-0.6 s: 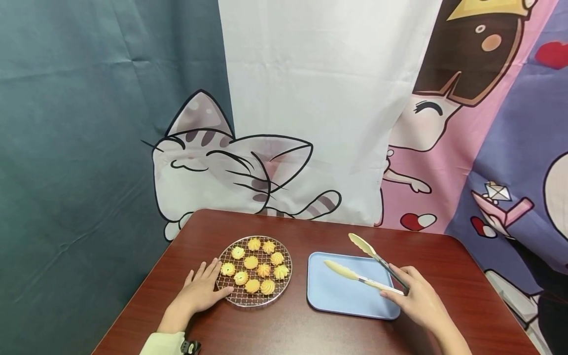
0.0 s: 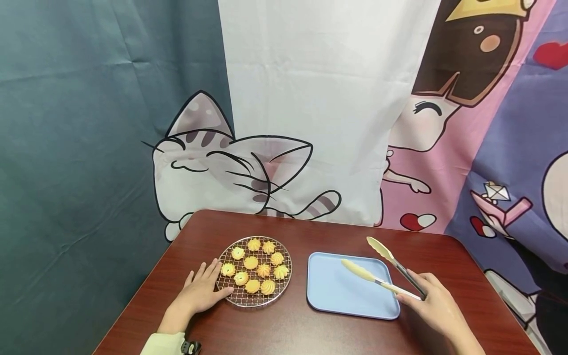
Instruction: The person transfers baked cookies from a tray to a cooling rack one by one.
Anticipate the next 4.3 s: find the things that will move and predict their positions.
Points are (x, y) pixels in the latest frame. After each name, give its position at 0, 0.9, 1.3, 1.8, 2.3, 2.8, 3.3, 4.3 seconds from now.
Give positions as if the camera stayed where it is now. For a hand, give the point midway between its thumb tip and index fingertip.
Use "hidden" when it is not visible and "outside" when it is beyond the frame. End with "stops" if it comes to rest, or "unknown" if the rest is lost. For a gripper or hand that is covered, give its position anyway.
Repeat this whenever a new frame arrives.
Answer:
kitchen tongs with cream tips: (387, 273) (404, 277) (411, 275) (424, 277) (430, 279) (432, 281) (431, 283) (430, 287)
right hand: (402, 285) (418, 289) (426, 288) (439, 288) (444, 292) (444, 295) (444, 298) (441, 308)

